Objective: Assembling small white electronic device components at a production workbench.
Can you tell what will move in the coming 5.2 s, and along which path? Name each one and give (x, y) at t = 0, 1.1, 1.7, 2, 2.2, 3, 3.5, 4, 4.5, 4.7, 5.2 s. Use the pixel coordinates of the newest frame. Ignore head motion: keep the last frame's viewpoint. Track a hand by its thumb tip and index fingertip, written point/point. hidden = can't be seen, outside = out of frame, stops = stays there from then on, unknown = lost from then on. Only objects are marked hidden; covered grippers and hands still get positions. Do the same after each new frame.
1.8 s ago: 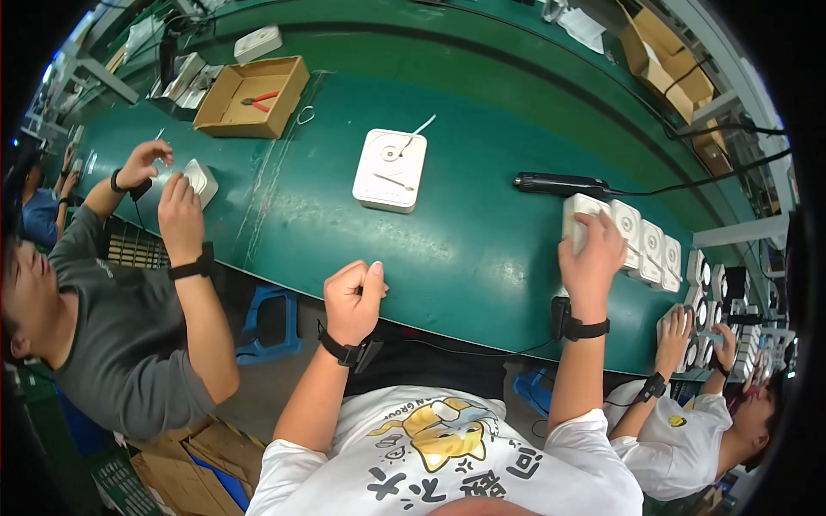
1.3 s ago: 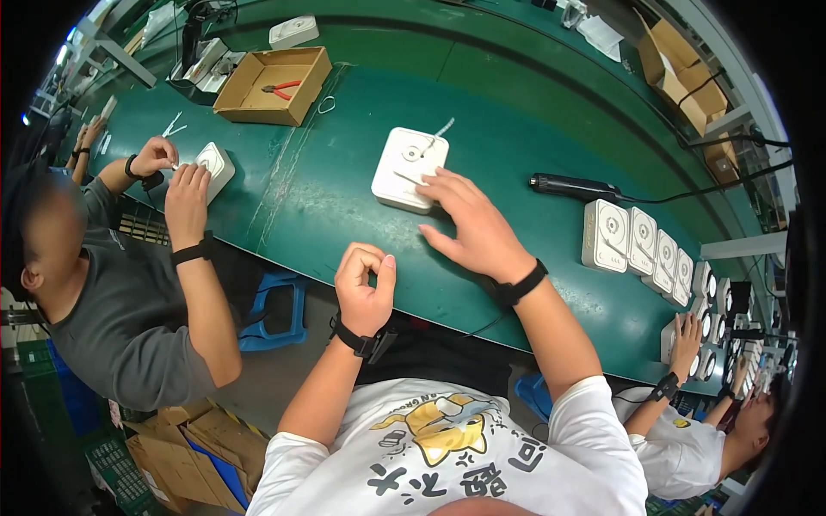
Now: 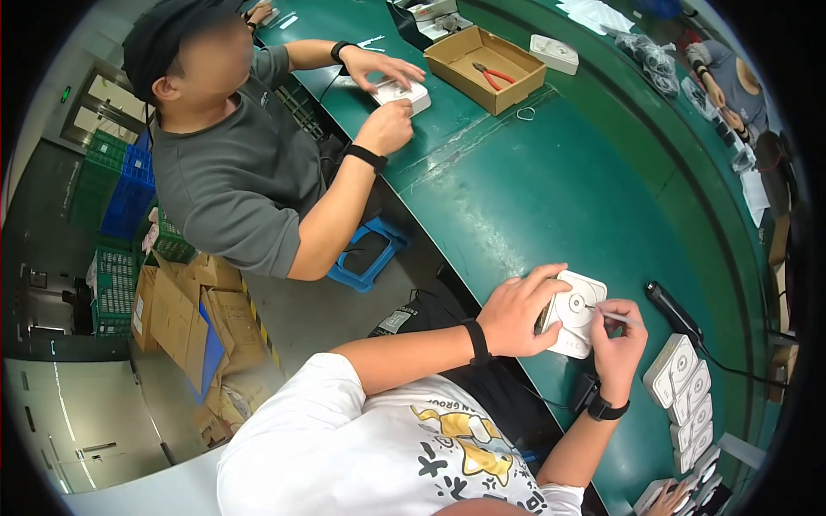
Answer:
white square turntable-style device: (572, 312) (568, 315) (568, 311) (568, 315) (567, 313) (562, 313) (562, 309) (563, 314) (561, 312) (561, 312) (554, 315)
right hand: (595, 314)/(601, 310) (585, 318)/(590, 315) (585, 315)/(590, 313) (583, 317)/(588, 317) (586, 318)/(591, 319) (577, 311)/(587, 305) (579, 306)/(596, 290) (577, 305)/(585, 294) (582, 308)/(580, 295) (581, 311)/(578, 295) (575, 316)/(567, 302)

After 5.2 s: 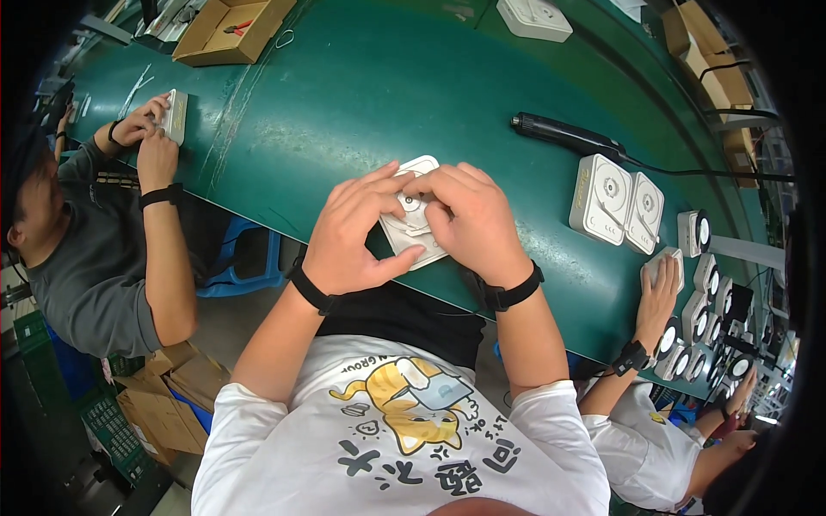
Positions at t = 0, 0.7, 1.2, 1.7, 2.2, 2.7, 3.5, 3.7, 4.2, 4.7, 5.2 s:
white square turntable-style device: (414, 213) (410, 216) (407, 218) (405, 218) (411, 214) (411, 212) (414, 215) (417, 215) (420, 215) (388, 207) (390, 200)
left hand: (412, 248)/(402, 216) (411, 265)/(394, 185) (407, 263)/(396, 188) (408, 262)/(400, 191) (415, 266)/(407, 190) (416, 265)/(407, 189) (413, 262)/(416, 209) (411, 261)/(416, 210) (404, 260)/(420, 210) (376, 224)/(378, 208) (382, 213)/(381, 208)
right hand: (438, 201)/(415, 193) (403, 228)/(416, 217) (396, 236)/(412, 229) (400, 232)/(414, 227) (433, 219)/(442, 209) (422, 216)/(435, 210) (438, 211)/(441, 198) (437, 212)/(438, 197) (430, 210)/(439, 193) (404, 214)/(445, 199) (408, 211)/(446, 200)

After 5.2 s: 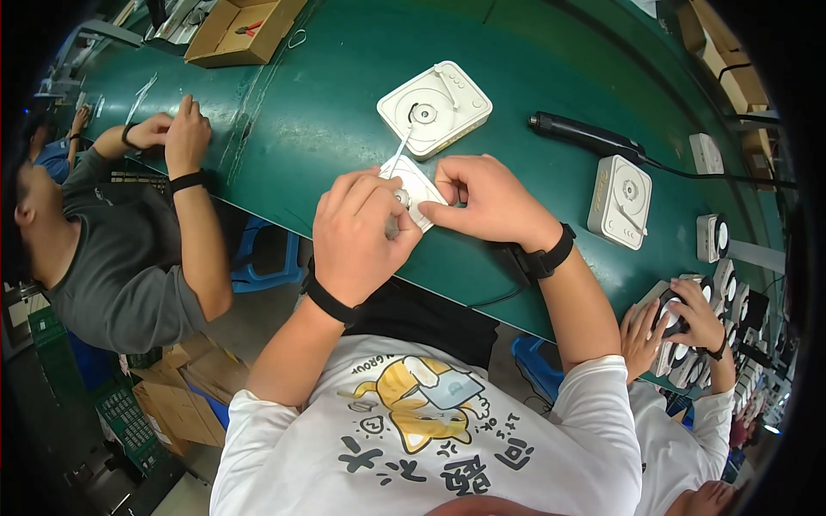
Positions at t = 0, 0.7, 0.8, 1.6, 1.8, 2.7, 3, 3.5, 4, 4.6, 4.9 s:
white square turntable-style device: (405, 201) (396, 212) (407, 220) (507, 213) (565, 190) (610, 208) stops
white square turntable-style device: (435, 110) (435, 110) (435, 110) (435, 110) (435, 110) (439, 122) (419, 138) (427, 217) (418, 212) stops
left hand: (399, 213)/(397, 207) (397, 212)/(358, 167) (401, 221)/(354, 177) (407, 212)/(398, 176) (409, 211)/(403, 180) (409, 218)/(410, 194) (394, 194)/(371, 152) (402, 200)/(391, 163) (384, 201)/(378, 181) (394, 206)/(386, 176) (398, 206)/(392, 173)
right hand: (425, 210)/(464, 200) (424, 208)/(453, 196) (426, 206)/(445, 191) (467, 248)/(501, 195) (523, 220)/(549, 180) (451, 171)/(461, 125) (447, 160)/(460, 120) (424, 191)/(433, 171) (437, 196)/(441, 177) (449, 202)/(452, 186) (442, 200)/(443, 182)

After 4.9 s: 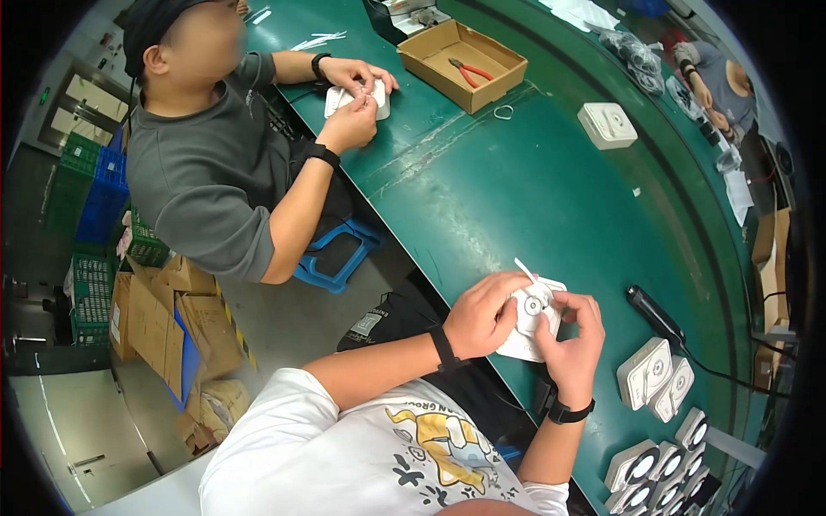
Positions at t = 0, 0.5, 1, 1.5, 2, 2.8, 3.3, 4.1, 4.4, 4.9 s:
left hand: (511, 302)/(528, 277) (512, 299)/(537, 271) (511, 297)/(536, 274) (510, 298)/(536, 277) (509, 299)/(535, 285) (502, 298)/(525, 289) (506, 295)/(523, 297) (512, 287)/(512, 280) (504, 312)/(502, 304) (507, 324)/(512, 308)
right hand: (547, 315)/(556, 304) (551, 318)/(560, 314) (541, 322)/(549, 319) (545, 317)/(551, 309) (547, 310)/(554, 301) (539, 312)/(549, 301) (542, 312)/(552, 298) (540, 317)/(537, 298) stops

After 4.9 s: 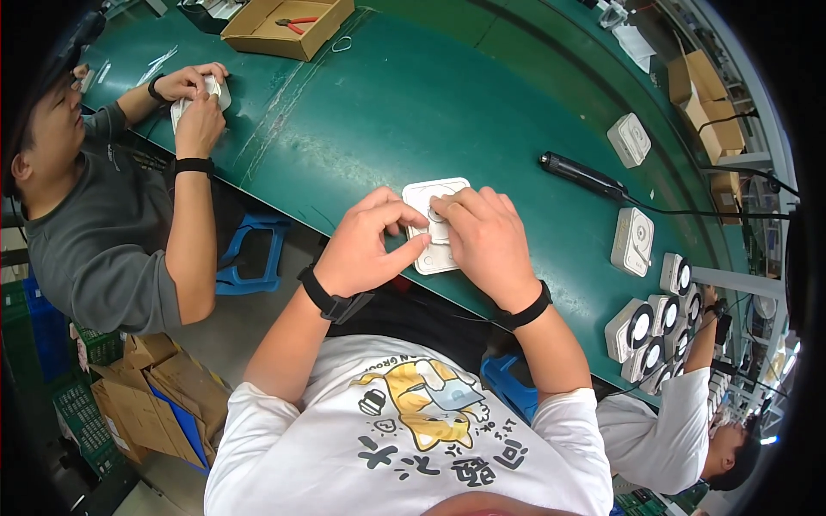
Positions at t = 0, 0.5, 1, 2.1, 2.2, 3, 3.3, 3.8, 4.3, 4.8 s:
white square turntable-style device: (436, 226) (439, 223) (442, 224) (424, 213) (422, 211) (420, 208) (410, 210) (493, 253) (619, 249) (619, 249)
white square turntable-style device: (201, 103) (201, 103) (201, 103) (201, 103) (201, 103) (201, 103) (201, 103) (201, 103) (447, 183) (448, 209)
left hand: (424, 242)/(422, 225) (430, 268)/(435, 206) (431, 269)/(436, 208) (412, 250)/(437, 208) (411, 246)/(432, 205) (420, 209)/(418, 208) (417, 206)/(424, 180) (428, 209)/(439, 168) (454, 227)/(454, 174) (447, 249)/(447, 200)
right hand: (454, 220)/(436, 204) (443, 233)/(439, 215) (463, 230)/(466, 222) (444, 209)/(455, 199) (443, 209)/(456, 199) (444, 202)/(461, 205) (445, 203)/(460, 200) (486, 270)/(493, 247) (482, 201)/(492, 187) (461, 196)/(470, 184)

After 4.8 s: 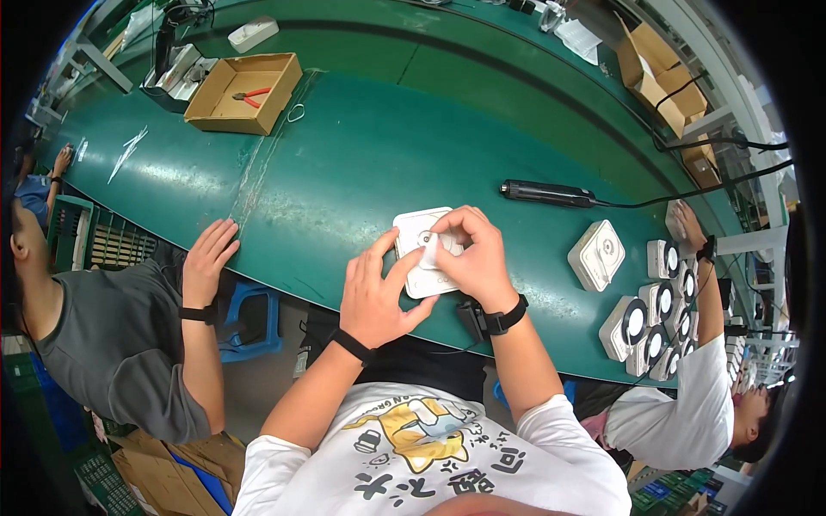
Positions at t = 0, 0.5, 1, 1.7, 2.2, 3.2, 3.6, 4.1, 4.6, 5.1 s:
left hand: (428, 295)/(418, 250) (427, 296)/(419, 253) (424, 296)/(418, 253) (425, 295)/(416, 251) (425, 295)/(416, 250) (430, 263)/(419, 225) (446, 228)/(435, 230) (440, 221)/(431, 208) (408, 241)/(398, 230) (418, 274)/(411, 256)
right hand: (432, 242)/(438, 229) (438, 244)/(447, 235) (443, 241)/(449, 225) (439, 240)/(446, 231) (442, 243)/(449, 234) (437, 237)/(446, 216) (444, 232)/(455, 215) (436, 231)/(447, 211) (441, 238)/(437, 229) (442, 244)/(428, 232)

